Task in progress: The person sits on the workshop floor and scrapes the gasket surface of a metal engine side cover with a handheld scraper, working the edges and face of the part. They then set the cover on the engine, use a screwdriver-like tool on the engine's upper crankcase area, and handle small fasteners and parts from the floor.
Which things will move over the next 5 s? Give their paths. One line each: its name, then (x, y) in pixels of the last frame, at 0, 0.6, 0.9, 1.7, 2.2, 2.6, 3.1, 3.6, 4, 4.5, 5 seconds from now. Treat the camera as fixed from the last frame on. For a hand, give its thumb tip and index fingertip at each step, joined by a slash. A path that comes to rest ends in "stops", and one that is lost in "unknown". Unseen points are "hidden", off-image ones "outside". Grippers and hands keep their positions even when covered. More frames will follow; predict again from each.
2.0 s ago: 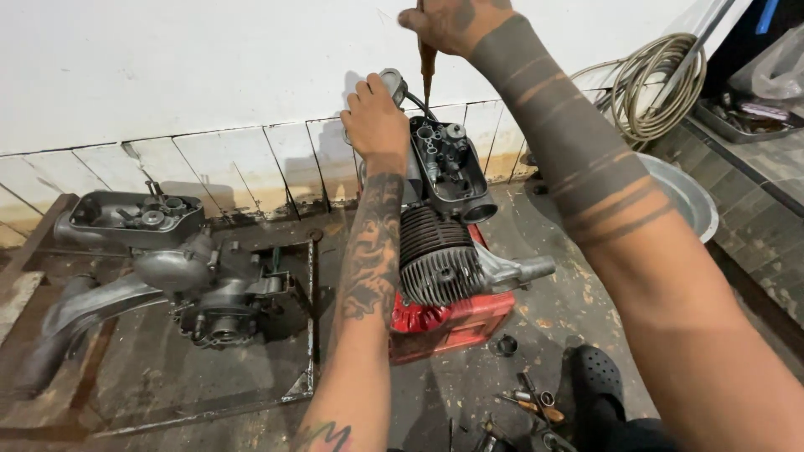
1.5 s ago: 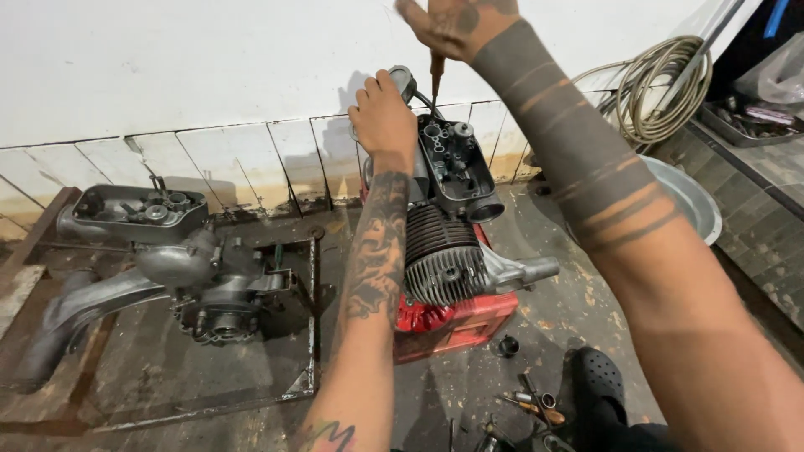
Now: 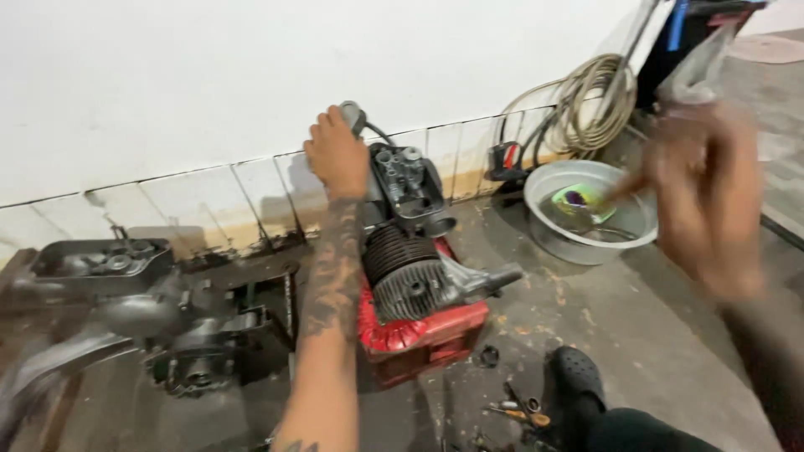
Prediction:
oval metal cover: (349, 122) (371, 308) (407, 396) (410, 441) (425, 404) (473, 388) (505, 338) (502, 260) (479, 219) (464, 209) (443, 152)
orange-handled screwdriver: (624, 190) outside outside outside outside outside hidden hidden hidden hidden hidden
left hand: (352, 141)/(336, 112) (391, 317)/(373, 296) (400, 394)/(385, 371) (373, 409)/(402, 397) (393, 387)/(418, 363) (431, 356)/(469, 348) (447, 316)/(488, 290) (478, 288)/(468, 259) (490, 270)/(461, 228) (450, 262)/(440, 237) (397, 229)/(386, 208)
right hand: (661, 154)/(681, 127) outside/(693, 448) (537, 438)/(540, 418) outside (599, 399)/(555, 392) (545, 410)/(545, 364) (512, 400)/(525, 327) (546, 277)/(569, 223) (485, 251)/(498, 209) (488, 220)/(455, 208) (451, 167)/(447, 131)

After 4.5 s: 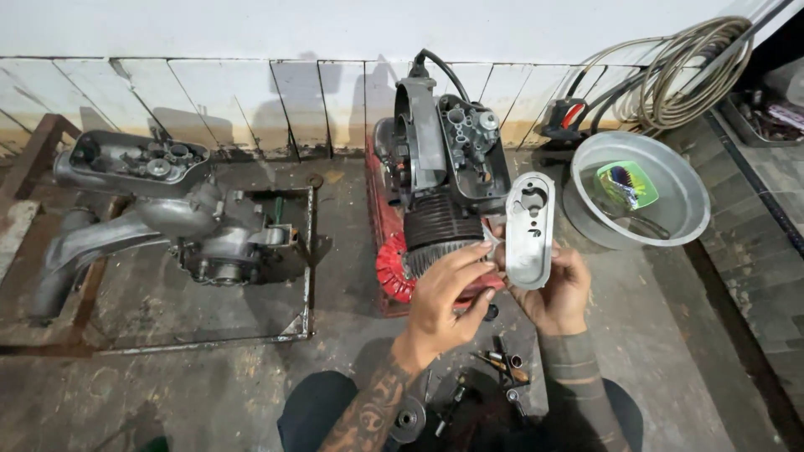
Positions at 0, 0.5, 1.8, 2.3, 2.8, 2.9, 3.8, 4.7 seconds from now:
oval metal cover: (529, 231) (525, 156) (469, 103) (466, 106) (463, 114) (459, 113) (495, 97) (498, 106)
left hand: (497, 288)/(495, 262) (445, 224)/(439, 200) (436, 214)/(434, 195) (437, 213)/(435, 194) (438, 213)/(435, 193) (438, 213)/(435, 193) (441, 214)/(435, 199) (440, 215)/(433, 200)
right hand: (553, 253)/(518, 225) (526, 171)/(534, 120) (454, 107)/(474, 74) (442, 115)/(473, 78) (445, 132)/(472, 84) (446, 135)/(472, 87) (505, 91)/(490, 84) (502, 97)/(493, 92)

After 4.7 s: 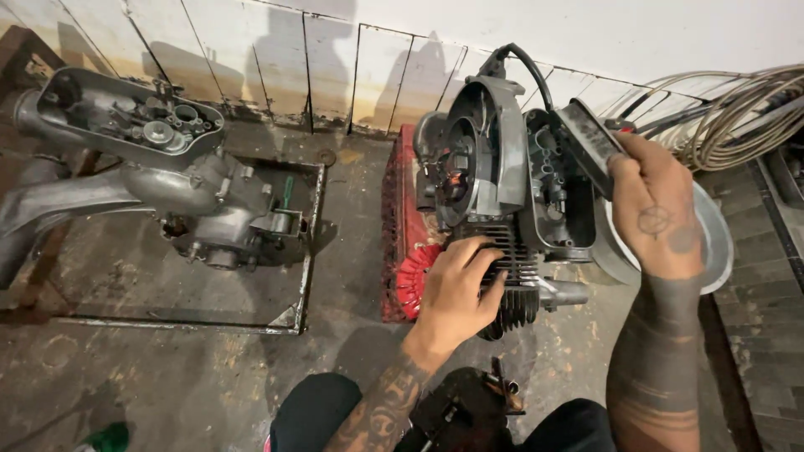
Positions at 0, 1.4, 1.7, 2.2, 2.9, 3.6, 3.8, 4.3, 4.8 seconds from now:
oval metal cover: (590, 147) (560, 149) (569, 137) (567, 143) (547, 165) stops
left hand: (503, 273)/(499, 254) (505, 273)/(505, 255) (504, 273)/(505, 255) (500, 275)/(501, 257) (522, 313)/(524, 295) outside outside outside outside
right hand: (627, 161)/(608, 145) (550, 189)/(568, 138) (555, 178)/(578, 127) (542, 188)/(591, 129) (613, 329)/(642, 290) (619, 411)/(612, 409) (610, 420)/(604, 416) outside (489, 451)/outside

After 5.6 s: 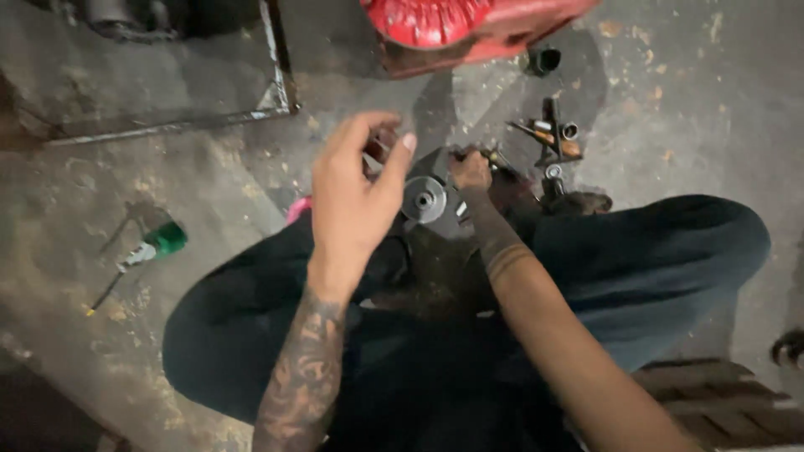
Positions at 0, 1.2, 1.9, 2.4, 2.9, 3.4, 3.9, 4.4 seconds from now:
left hand: (410, 138)/(400, 123) (534, 155)/(554, 130) outside unknown
right hand: (464, 156)/(464, 155) (578, 86)/(602, 61) outside unknown

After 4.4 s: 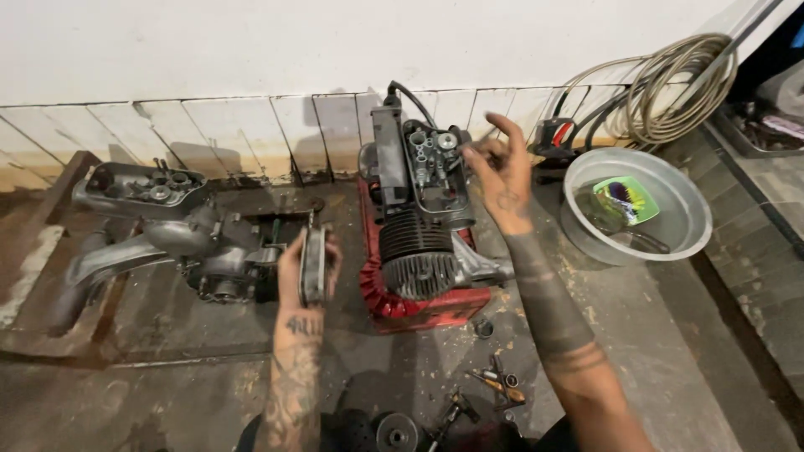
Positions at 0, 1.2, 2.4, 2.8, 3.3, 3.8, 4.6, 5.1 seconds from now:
oval metal cover: (313, 265) (329, 293) (328, 297) (326, 294) (328, 289) stops
long thin metal screw: (482, 138) (437, 120) hidden hidden hidden hidden hidden hidden
left hand: (306, 226)/(323, 223) (321, 260)/(335, 257) (320, 263)/(330, 262) (318, 264)/(333, 259) (321, 258)/(329, 257) stops
right hand: (467, 150)/(491, 112) (428, 138)/(431, 98) (435, 135)/(439, 138) (425, 130)/(448, 141) (418, 116)/(442, 129) (427, 131)/(438, 132) (419, 137)/(443, 141) (422, 136)/(442, 147)

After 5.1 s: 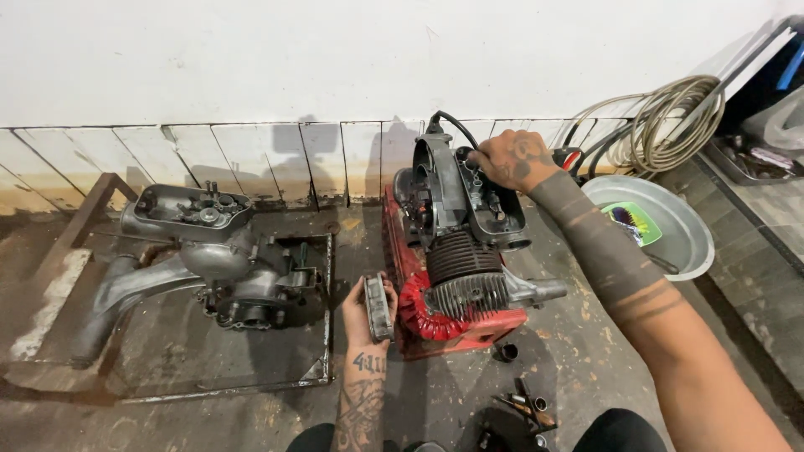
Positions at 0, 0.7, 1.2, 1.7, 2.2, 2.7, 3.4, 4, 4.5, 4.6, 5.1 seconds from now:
oval metal cover: (377, 308) (378, 305) (372, 302) (416, 322) (452, 308) (466, 282) (483, 179) (477, 174) (477, 180) (478, 179) (482, 186)
left hand: (364, 275)/(372, 275) (364, 274)/(375, 271) (358, 272)/(367, 271) (394, 276)/(400, 276) (434, 294)/(431, 272) (448, 300)/(428, 266) (440, 294)/(436, 275) stops
right hand: (474, 155)/(490, 165) (469, 152)/(488, 163) (474, 147)/(489, 166) (428, 331)/(434, 287) (459, 335)/(469, 284) (465, 311)/(486, 254) (473, 201)/(503, 161) (473, 191)/(495, 157) (476, 188)/(492, 168) (474, 186)/(489, 164) (470, 175)/(480, 158)

